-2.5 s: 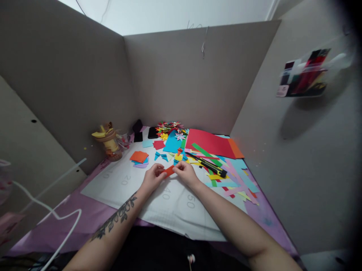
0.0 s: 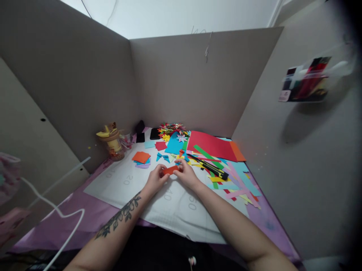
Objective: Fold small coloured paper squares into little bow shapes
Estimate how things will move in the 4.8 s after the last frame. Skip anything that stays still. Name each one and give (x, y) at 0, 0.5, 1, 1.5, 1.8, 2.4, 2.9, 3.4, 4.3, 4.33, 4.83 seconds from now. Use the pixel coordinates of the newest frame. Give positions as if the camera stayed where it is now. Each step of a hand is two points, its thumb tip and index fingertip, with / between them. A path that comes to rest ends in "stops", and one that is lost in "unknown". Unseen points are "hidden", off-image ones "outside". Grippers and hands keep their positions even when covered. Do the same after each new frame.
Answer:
left hand: (168, 175)/(167, 171) (166, 173)/(165, 169) (166, 174)/(166, 167) (166, 174)/(167, 170) (163, 174)/(164, 172) (166, 184)/(172, 183) (166, 189)/(173, 187) stops
right hand: (175, 172)/(175, 163) (180, 168)/(179, 167) (176, 174)/(175, 172) (176, 176)/(172, 176) (170, 179)/(169, 181) (177, 181)/(173, 183) (178, 178)/(177, 180) (176, 175)/(176, 178) stops

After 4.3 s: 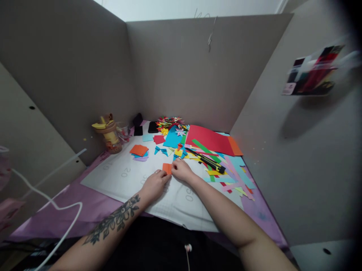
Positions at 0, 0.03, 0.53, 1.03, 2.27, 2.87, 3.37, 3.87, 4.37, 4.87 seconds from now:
left hand: (164, 182)/(172, 178) (164, 182)/(172, 179) (165, 182)/(171, 180) (165, 183)/(170, 180) (165, 177)/(167, 177) (165, 172)/(164, 175) (165, 171)/(165, 174) (165, 172)/(164, 174) (165, 171)/(164, 174) (160, 170)/(163, 171)
right hand: (174, 168)/(174, 170) (174, 168)/(174, 170) (174, 168)/(174, 170) (172, 171)/(174, 167) (174, 177)/(172, 179) (175, 179)/(176, 184) (176, 177)/(171, 180) unknown

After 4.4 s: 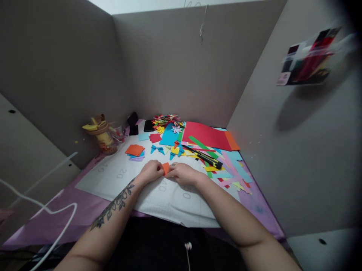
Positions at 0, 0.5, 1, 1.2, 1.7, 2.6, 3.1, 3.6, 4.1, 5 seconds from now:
left hand: (162, 170)/(161, 173) (157, 169)/(160, 170) (160, 171)/(160, 171) (159, 169)/(160, 171) (160, 166)/(161, 164) (158, 169)/(158, 165) (159, 181)/(168, 179) (160, 183)/(167, 185) (161, 181)/(167, 179) (160, 181)/(167, 182)
right hand: (173, 177)/(167, 180) (168, 177)/(160, 176) (173, 175)/(169, 178) (173, 173)/(167, 177) (171, 169)/(169, 167) (164, 170)/(163, 171) (170, 172)/(169, 174) (168, 169)/(168, 171) stops

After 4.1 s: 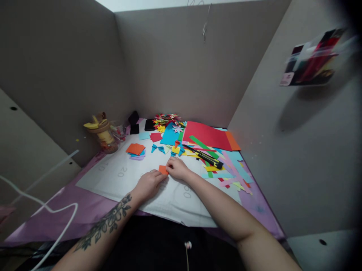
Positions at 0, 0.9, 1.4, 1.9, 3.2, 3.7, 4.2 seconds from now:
left hand: (161, 180)/(167, 178) (160, 181)/(167, 181) (160, 180)/(166, 182) (161, 180)/(166, 179) (160, 183)/(165, 172) (155, 181)/(160, 178) (155, 174)/(156, 163)

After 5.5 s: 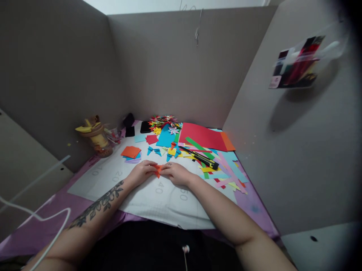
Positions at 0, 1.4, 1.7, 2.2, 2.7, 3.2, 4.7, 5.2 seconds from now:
left hand: (156, 172)/(158, 172) (159, 169)/(157, 172) (159, 169)/(157, 172) (158, 169)/(157, 171) (154, 164)/(154, 165) (156, 167)/(157, 162) (156, 168)/(158, 163) (157, 171)/(161, 169)

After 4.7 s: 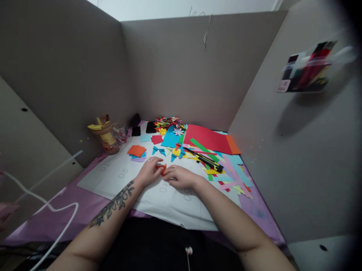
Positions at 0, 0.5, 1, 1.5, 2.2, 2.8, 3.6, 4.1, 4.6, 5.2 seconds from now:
left hand: (161, 167)/(163, 162) (162, 170)/(165, 168) (162, 169)/(165, 168) (162, 170)/(166, 172) (160, 170)/(167, 170) (160, 170)/(166, 168) (161, 169)/(166, 168) (161, 169)/(166, 168) (160, 168)/(166, 165) (158, 168)/(163, 160)

